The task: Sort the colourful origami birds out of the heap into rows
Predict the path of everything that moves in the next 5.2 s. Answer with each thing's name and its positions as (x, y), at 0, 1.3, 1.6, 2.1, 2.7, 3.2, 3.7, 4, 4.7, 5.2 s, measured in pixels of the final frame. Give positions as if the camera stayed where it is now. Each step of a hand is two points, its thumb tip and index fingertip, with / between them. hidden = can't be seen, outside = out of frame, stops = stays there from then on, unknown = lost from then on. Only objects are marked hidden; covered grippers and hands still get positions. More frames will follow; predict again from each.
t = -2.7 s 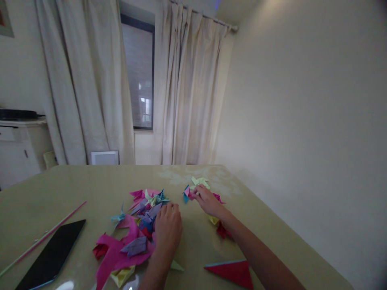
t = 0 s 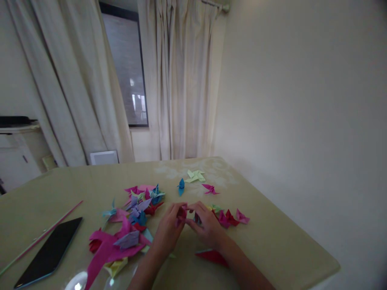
blue origami crane: (181, 187) (182, 184) (192, 190) (188, 188) (187, 198) (184, 197) (186, 197) (188, 199) (194, 194) (194, 194)
light pink origami crane: (183, 212) (204, 173) (203, 177) (201, 178) (189, 183) (189, 185) (189, 189) (193, 196) (201, 191) (201, 191)
left hand: (180, 218)/(186, 206) (181, 190)/(181, 181) (192, 192)/(191, 193) (190, 189)/(189, 189) (187, 198)/(188, 192) (187, 194)/(184, 192) (185, 199)/(188, 195) (190, 195)/(190, 197) (174, 195)/(177, 191) (155, 203)/(156, 205)
right hand: (186, 220)/(185, 212) (200, 179)/(201, 179) (201, 181)/(201, 181) (198, 180)/(199, 181) (193, 183)/(192, 184) (192, 186)/(193, 190) (187, 189)/(190, 197) (209, 177)/(207, 177) (213, 187)/(210, 186) (215, 192)/(211, 186)

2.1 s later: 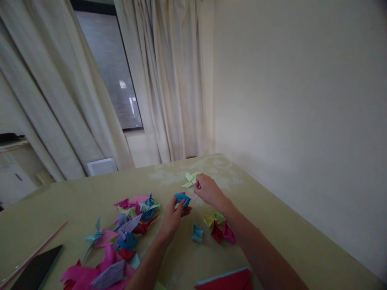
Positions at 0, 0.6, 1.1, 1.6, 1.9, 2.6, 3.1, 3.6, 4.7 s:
blue origami crane: (183, 199) (181, 211) (178, 211) (179, 212) (182, 214) (188, 206) stops
light pink origami crane: (197, 185) (183, 193) (183, 195) (183, 200) (188, 208) (198, 201) stops
red origami crane: (143, 227) (143, 227) (143, 227) (143, 227) (143, 227) (146, 223) (148, 219) (171, 196) (220, 192)
left hand: (186, 199)/(186, 197) (184, 209)/(185, 201) (183, 205)/(180, 201) (181, 210)/(184, 205) (186, 206)/(187, 207) (169, 207)/(172, 201) (147, 219)/(149, 220) (173, 200)/(176, 203) (183, 210)/(182, 210)
right hand: (195, 186)/(196, 188) (189, 190)/(189, 192) (188, 194)/(190, 198) (183, 199)/(187, 207) (208, 181)/(206, 181) (213, 192)/(211, 191) (217, 198)/(212, 190) (178, 198)/(178, 198) (219, 181)/(218, 178)

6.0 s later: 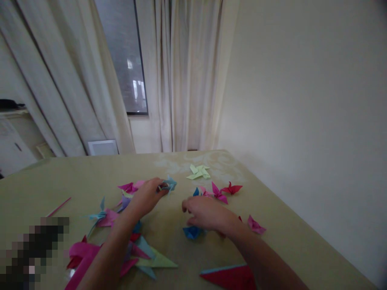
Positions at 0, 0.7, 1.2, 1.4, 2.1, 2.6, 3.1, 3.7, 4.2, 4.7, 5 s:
pale blue origami crane: (169, 184) (205, 174) (220, 169) (219, 172) (220, 179) (222, 185) stops
small pale green origami bird: hidden hidden (168, 193) (169, 198) (187, 193) (201, 204) (195, 220) stops
small blue origami bird: hidden hidden (166, 187) (166, 187) (166, 187) (166, 187) (170, 194) (197, 197) (213, 224) stops
small magenta origami bird: hidden hidden hidden hidden hidden hidden hidden hidden (179, 189) (196, 184) (184, 196)
left hand: (166, 190)/(166, 192) (165, 189)/(170, 186) (161, 199)/(166, 189) (163, 201)/(167, 199) (184, 198)/(183, 198) (160, 193)/(164, 186) (164, 199)/(167, 198) (170, 190)/(173, 185) (173, 188)/(175, 190) (161, 191)/(162, 184) (137, 208)/(141, 201)
right hand: (188, 222)/(185, 214) (202, 183)/(204, 180) (218, 174)/(220, 175) (218, 174)/(220, 177) (203, 182)/(203, 179) (204, 203)/(204, 204) (203, 196)/(207, 198) (205, 197)/(204, 200) (193, 193)/(192, 185) (197, 188)/(194, 186) (186, 199)/(183, 194)

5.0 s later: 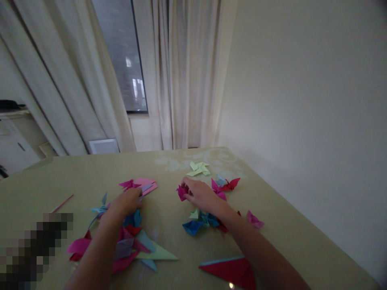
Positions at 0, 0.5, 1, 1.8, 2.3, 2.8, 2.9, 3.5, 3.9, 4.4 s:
small magenta origami bird: (183, 192) (185, 192) (186, 202) stops
pale green origami crane: hidden (152, 183) (174, 182) (182, 180) (176, 172) (187, 175) (194, 170) (227, 177) (237, 191) (237, 191)
small lavender origami bird: hidden hidden hidden hidden hidden hidden hidden (156, 200) (165, 191) (185, 194)
left hand: (137, 204)/(141, 197) (156, 183)/(159, 182) (180, 187)/(180, 172) (181, 183)/(187, 173) (175, 171)/(175, 169) (181, 173)/(181, 176) (174, 173)/(173, 171) (149, 203)/(153, 200) (159, 191)/(162, 189) (179, 188)/(181, 181)
right hand: (185, 195)/(182, 190) (192, 191)/(186, 189) (179, 187)/(178, 181) (182, 180)/(185, 181) (178, 189)/(177, 185) (192, 176)/(187, 176) (200, 169)/(196, 170) (235, 172)/(234, 175) (229, 165)/(229, 167) (183, 189)/(179, 183)

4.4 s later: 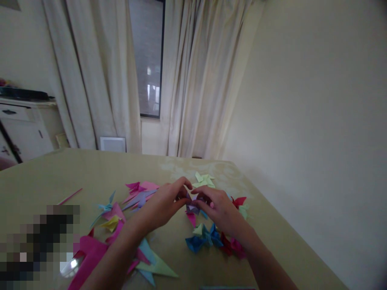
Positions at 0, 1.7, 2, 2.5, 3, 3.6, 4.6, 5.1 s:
small lavender origami bird: (193, 206) (260, 208) (251, 203) stops
lavender origami crane: hidden hidden (147, 196) (178, 193) (195, 180) (195, 186) (192, 206) (192, 206)
bright blue origami crane: (144, 230) (144, 230) (144, 230) (144, 230) (144, 230) (144, 230) (179, 201) (190, 187)
pink folded paper triangle: hidden hidden hidden (168, 217) (181, 228) stops
right hand: (193, 201)/(189, 194) (260, 205)/(258, 209) (246, 195)/(241, 192) (185, 195)/(185, 185) (195, 182)/(195, 179) (191, 187)/(193, 186) (189, 193)/(194, 188) (191, 196)/(187, 186)

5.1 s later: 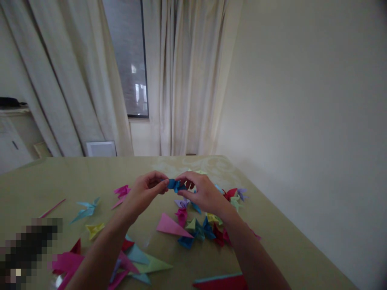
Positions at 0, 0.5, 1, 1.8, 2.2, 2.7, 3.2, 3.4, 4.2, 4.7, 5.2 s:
bright blue origami crane: (177, 185) (196, 177) (208, 190) stops
pink folded paper triangle: (172, 226) (175, 227) (172, 231) (179, 229) outside outside outside outside outside (215, 287) outside
pale green folded paper triangle: (155, 264) (155, 264) (155, 264) (155, 264) (155, 264) (155, 264) (155, 264) (155, 264) (157, 264) (158, 264) (139, 217)
left hand: (173, 181)/(169, 183) (169, 222)/(172, 213) (156, 233)/(166, 222) (179, 235)/(175, 238) outside outside (217, 288)/(211, 282) (212, 288)/outside (156, 275)/(172, 252) (143, 268)/(151, 257) (140, 222)/(138, 218)
right hand: (179, 194)/(174, 184) (198, 177)/(196, 179) (210, 182)/(208, 183) (192, 230)/(196, 216) outside outside outside outside (231, 287)/(230, 271) outside/(215, 270) (180, 271)/(179, 252)

